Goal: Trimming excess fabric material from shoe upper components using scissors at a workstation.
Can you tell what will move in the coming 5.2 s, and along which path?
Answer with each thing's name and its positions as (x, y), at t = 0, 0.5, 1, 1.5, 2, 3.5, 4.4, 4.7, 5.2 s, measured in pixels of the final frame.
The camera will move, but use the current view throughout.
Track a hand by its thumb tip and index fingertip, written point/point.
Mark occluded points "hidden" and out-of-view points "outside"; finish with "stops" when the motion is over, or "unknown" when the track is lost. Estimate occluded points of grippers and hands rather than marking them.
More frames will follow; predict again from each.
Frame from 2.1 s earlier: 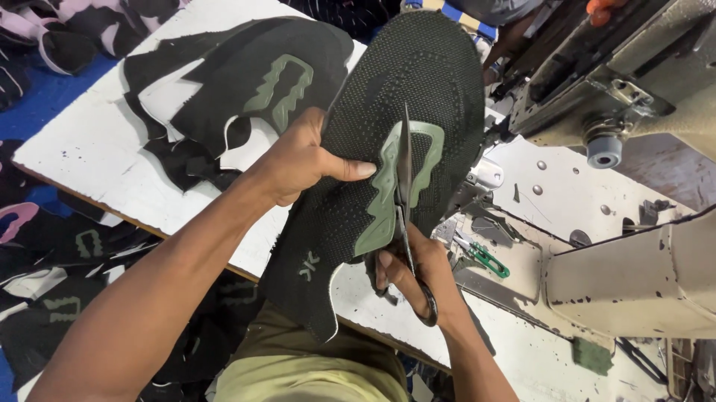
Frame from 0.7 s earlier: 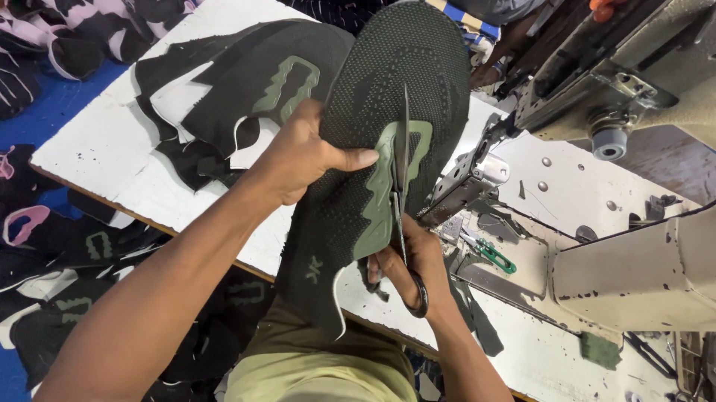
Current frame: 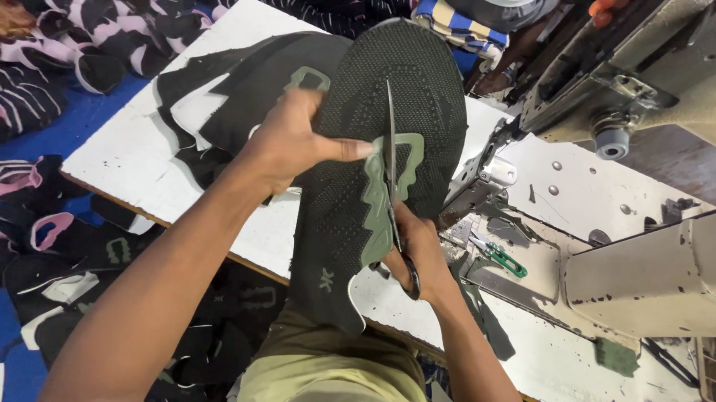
large metal scissors: (393, 201) (387, 158) (381, 142) (373, 158) (374, 176) (340, 166) (322, 149) (316, 145) (328, 151)
dark green knit shoe upper: (375, 173) (374, 181) (388, 184) (394, 192) (386, 194) (352, 186) (309, 158) (299, 151) (300, 159)
left hand: (367, 158)/(364, 133) (358, 157)/(361, 127) (355, 168)/(351, 140) (331, 167)/(328, 144) (305, 154)/(303, 138) (318, 178)/(318, 171) (303, 157)/(294, 141) (281, 152)/(275, 144) (289, 159)/(282, 159)
right hand: (375, 235)/(377, 213) (365, 235)/(372, 215) (344, 208)/(336, 220) (348, 246)/(342, 249) (371, 258)/(372, 261) (346, 257)/(344, 247) (336, 245)/(335, 235) (321, 246)/(318, 253) (340, 251)/(338, 238)

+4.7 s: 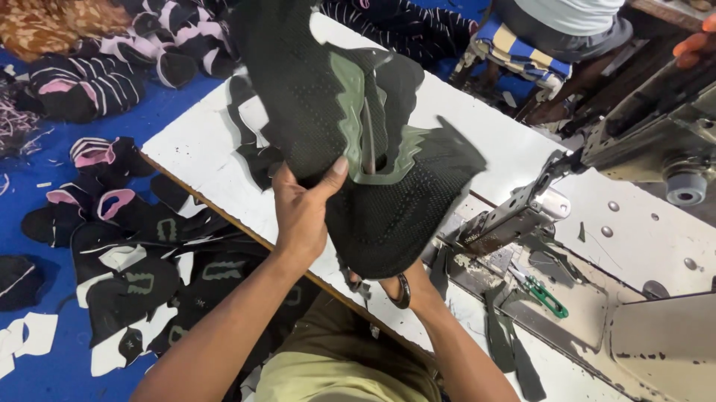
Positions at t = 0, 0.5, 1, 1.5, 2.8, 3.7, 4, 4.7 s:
large metal scissors: (369, 159) (377, 166) (387, 184) (411, 184) (434, 205) (432, 209) (435, 217) (443, 217)
dark green knit shoe upper: (358, 162) (358, 169) (364, 181) (381, 189) (418, 202) (418, 201) (414, 211) (419, 217)
left hand: (342, 161)/(338, 152) (347, 168)/(341, 167) (360, 187)/(357, 180) (380, 174)/(378, 161) (417, 185)/(419, 169) (408, 186)/(408, 172) (413, 192)/(413, 175) (418, 192)/(418, 182)
right hand: (361, 256)/(357, 262) (376, 265)/(375, 252) (389, 279)/(390, 252) (414, 281)/(411, 271) (431, 286)/(428, 272) (434, 289)/(431, 281) stops

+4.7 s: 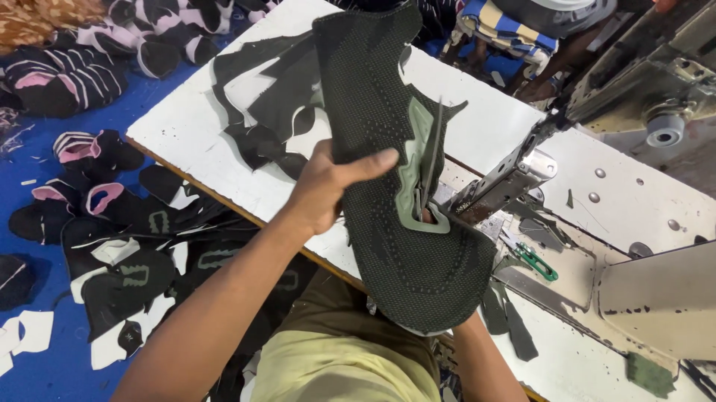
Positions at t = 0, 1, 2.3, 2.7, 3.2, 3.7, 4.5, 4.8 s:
large metal scissors: (425, 195) (417, 190) (409, 203) (410, 285) (463, 266) (450, 242) (441, 235) (425, 251)
dark green knit shoe upper: (394, 190) (393, 192) (385, 192) (398, 148) (366, 126) (381, 161) (388, 174) (396, 171)
left hand: (390, 164)/(391, 155) (372, 166)/(369, 143) (368, 167)/(366, 143) (390, 109)/(375, 72) (371, 68)/(362, 37) (386, 155)/(354, 98) (396, 169)/(369, 118) (398, 172)/(397, 154)
right hand: (417, 263)/(414, 259) (422, 267)/(420, 267) (408, 254)/(408, 259) (398, 254)/(400, 261) (449, 300)/(438, 289) (436, 279)/(426, 266) (421, 267)/(420, 267) (407, 262)/(404, 270)

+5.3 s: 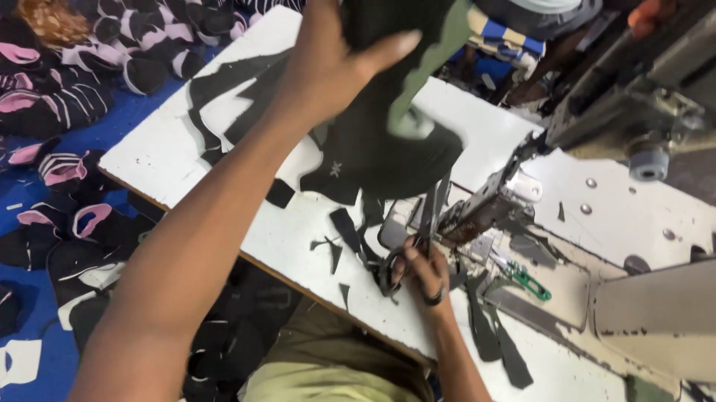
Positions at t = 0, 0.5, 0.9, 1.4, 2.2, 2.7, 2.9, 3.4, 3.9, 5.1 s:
large metal scissors: (425, 234) (419, 231) (416, 228) (425, 230) (400, 243) (395, 249) (399, 260) (404, 191) (402, 189) (388, 218)
dark green knit shoe upper: (347, 145) (347, 145) (331, 96) (392, 143) (367, 145) (377, 144) (383, 145) (361, 151) (365, 151) (374, 155)
left hand: (405, 51)/(373, 5) (323, 105)/(283, 63) (319, 112)/(279, 71) (356, 149)/(333, 124) (342, 156)/(336, 127) (355, 165)/(344, 148) (361, 178)/(354, 155) (358, 192)/(358, 183) (358, 194)/(359, 183) (334, 180)/(333, 153)
right hand: (412, 250)/(406, 245) (404, 251)/(399, 250) (403, 249)/(400, 248) (419, 255)/(407, 244) (386, 261)/(378, 259) (380, 272)/(372, 244) (381, 270)/(378, 245) (365, 264)/(358, 262) (371, 262)/(366, 261) (382, 267)/(371, 250)

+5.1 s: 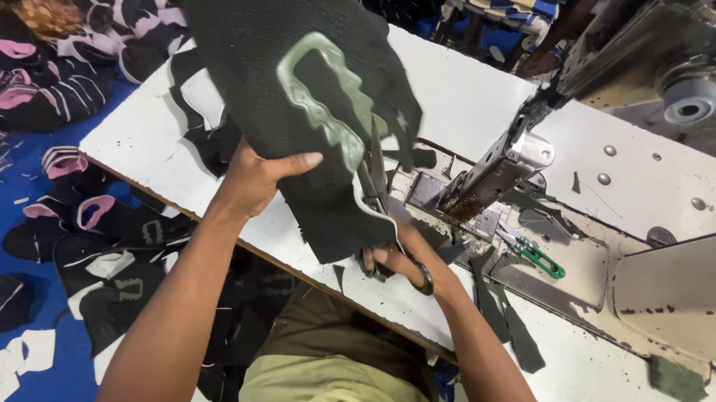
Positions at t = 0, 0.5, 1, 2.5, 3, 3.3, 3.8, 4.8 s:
large metal scissors: (380, 201) (389, 202) (387, 202) (380, 228) (375, 242) (374, 249) (375, 254) (369, 243)
dark green knit shoe upper: (324, 117) (343, 135) (346, 138) (344, 177) (339, 202) (337, 202) (328, 198) (341, 201)
left hand: (316, 160)/(313, 131) (329, 172)/(330, 141) (330, 167)/(327, 125) (330, 189)/(340, 168) (323, 208)/(341, 191) (323, 216)/(342, 197) (327, 211)/(327, 195) (322, 207)/(328, 179)
right hand: (374, 253)/(365, 236) (393, 254)/(374, 218) (378, 245)/(370, 233) (365, 281)/(363, 267) (365, 302)/(359, 283) (355, 291)/(353, 277) (349, 298)/(354, 282) (351, 292)/(352, 282)

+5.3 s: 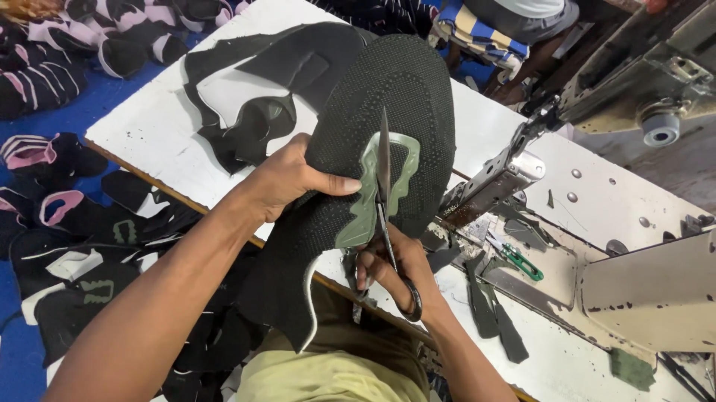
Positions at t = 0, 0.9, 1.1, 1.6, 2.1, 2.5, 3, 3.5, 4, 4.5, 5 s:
large metal scissors: (381, 212) (391, 172) (398, 181) (407, 184) (408, 180) (402, 179) (398, 181) (394, 165) (384, 155) (390, 135) (364, 137)
dark green knit shoe upper: (360, 184) (367, 140) (370, 141) (378, 139) (387, 145) (384, 164) (381, 154) (371, 159) (363, 163) (387, 163) (369, 164)
left hand: (351, 183)/(341, 155) (370, 124)/(369, 108) (378, 127)/(376, 119) (393, 123)/(392, 123) (387, 126)/(391, 120) (384, 137)/(385, 129) (374, 139)/(374, 119) (375, 136)/(382, 116) (357, 128)/(358, 104) (364, 144)/(364, 126) (344, 142)/(340, 115)
right hand: (370, 258)/(362, 248) (367, 216)/(362, 179) (375, 219)/(367, 181) (381, 218)/(379, 200) (388, 214)/(379, 208) (381, 215)/(378, 204) (376, 212)/(376, 186) (373, 207)/(374, 186) (370, 220)/(374, 188) (345, 206)/(340, 177) (370, 237)/(359, 229)

